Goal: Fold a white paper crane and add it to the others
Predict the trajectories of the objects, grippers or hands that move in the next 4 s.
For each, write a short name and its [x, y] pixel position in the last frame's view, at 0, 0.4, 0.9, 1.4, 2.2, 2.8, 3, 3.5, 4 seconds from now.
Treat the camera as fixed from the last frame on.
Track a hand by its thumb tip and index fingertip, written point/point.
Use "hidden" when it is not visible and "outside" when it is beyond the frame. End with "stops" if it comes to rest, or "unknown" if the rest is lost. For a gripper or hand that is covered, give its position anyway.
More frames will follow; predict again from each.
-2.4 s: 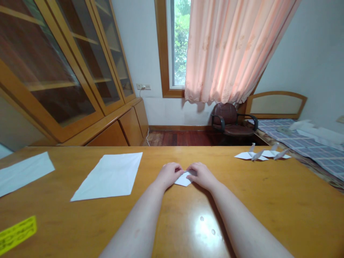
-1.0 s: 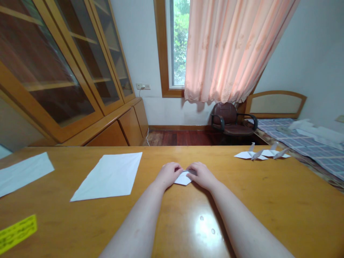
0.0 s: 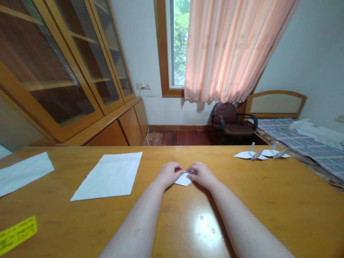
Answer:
partly folded white paper crane: [184, 178] [184, 177] [184, 171] [184, 171] [185, 169] stops
left hand: [184, 172]/[183, 172] [182, 174]/[184, 174] [181, 169]/[183, 168] [181, 170]/[183, 164] [184, 175]/[184, 163] [184, 174]/[182, 161] [184, 175]/[185, 164] [184, 176]/[184, 169] [183, 171]/[182, 172]
right hand: [188, 177]/[187, 173] [188, 175]/[187, 175] [190, 170]/[187, 168] [190, 171]/[186, 166] [190, 172]/[188, 163] [187, 175]/[188, 162] [187, 175]/[188, 162] [188, 175]/[187, 163] [188, 172]/[186, 166]

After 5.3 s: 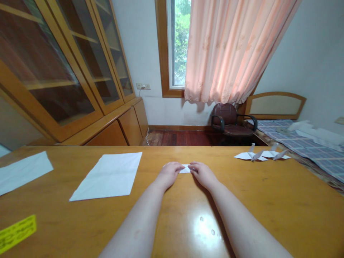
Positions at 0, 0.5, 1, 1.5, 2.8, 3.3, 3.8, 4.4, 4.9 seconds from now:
partly folded white paper crane: [185, 168] [186, 169] [185, 169] [185, 169] [186, 174] [187, 173] [188, 174] [189, 175] [186, 171]
left hand: [180, 171]/[186, 168] [180, 170]/[186, 168] [180, 171]/[184, 170] [180, 172]/[185, 172] [183, 172]/[187, 172] [182, 174]/[188, 172] [186, 176]/[188, 175] [186, 175]/[188, 176] [184, 173]/[186, 171]
right hand: [191, 170]/[187, 167] [191, 170]/[187, 167] [191, 170]/[187, 167] [190, 171]/[187, 168] [189, 172]/[189, 172] [190, 171]/[191, 167] [189, 171]/[187, 169] [188, 173]/[187, 171] [190, 174]/[189, 176]

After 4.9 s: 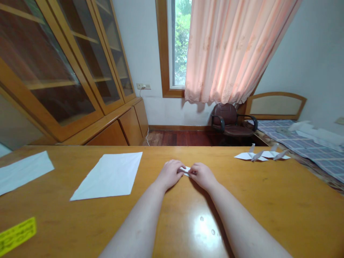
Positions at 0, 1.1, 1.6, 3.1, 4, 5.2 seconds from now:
partly folded white paper crane: [186, 171] [185, 171] [184, 174] [188, 164] [188, 168] [190, 176]
left hand: [184, 173]/[186, 171] [186, 173]/[185, 174] [184, 172]/[185, 172] [186, 163]/[183, 162] [187, 164]/[182, 162] [194, 174]/[193, 180]
right hand: [190, 174]/[190, 176] [186, 175]/[186, 175] [188, 174]/[186, 174] [188, 165]/[190, 164] [188, 167]/[188, 168] [189, 164]/[186, 167]

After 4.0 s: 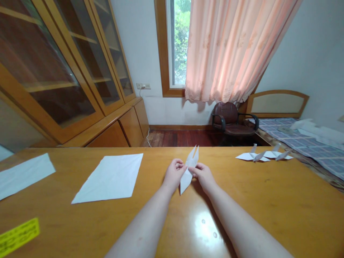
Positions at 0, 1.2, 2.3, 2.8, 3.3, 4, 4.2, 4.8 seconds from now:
partly folded white paper crane: [189, 169] [191, 177] [193, 177] [187, 171] [188, 173] [185, 172] stops
left hand: [188, 166]/[183, 163] [195, 175]/[195, 181] [195, 177]/[194, 184] [188, 165]/[190, 170] [188, 167]/[189, 169] [186, 165]/[189, 167] [187, 165]/[189, 167] [188, 167]/[186, 161]
right hand: [189, 168]/[189, 169] [190, 165]/[187, 168] [211, 156]/[202, 160] [190, 167]/[191, 171] [191, 165]/[193, 172] [191, 166]/[189, 169] stops

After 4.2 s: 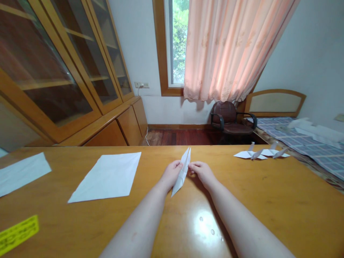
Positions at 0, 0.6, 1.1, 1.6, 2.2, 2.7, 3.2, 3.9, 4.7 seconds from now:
partly folded white paper crane: [183, 171] [183, 172] [183, 172] [184, 173] [188, 172] [186, 174] [184, 170] [190, 165] [186, 167]
left hand: [185, 164]/[187, 166] [186, 166]/[184, 160] [185, 167]/[179, 164] [184, 163]/[180, 161] [185, 168]/[185, 167] [190, 172]/[187, 166] [184, 165]/[181, 157] [188, 171]/[186, 167] [186, 166]/[184, 164]
right hand: [188, 165]/[186, 168] [188, 165]/[188, 169] [187, 165]/[188, 171] [188, 165]/[188, 170] [190, 162]/[191, 167] [187, 165]/[190, 167] [187, 165]/[190, 166] [194, 159]/[194, 164] [189, 164]/[191, 165]

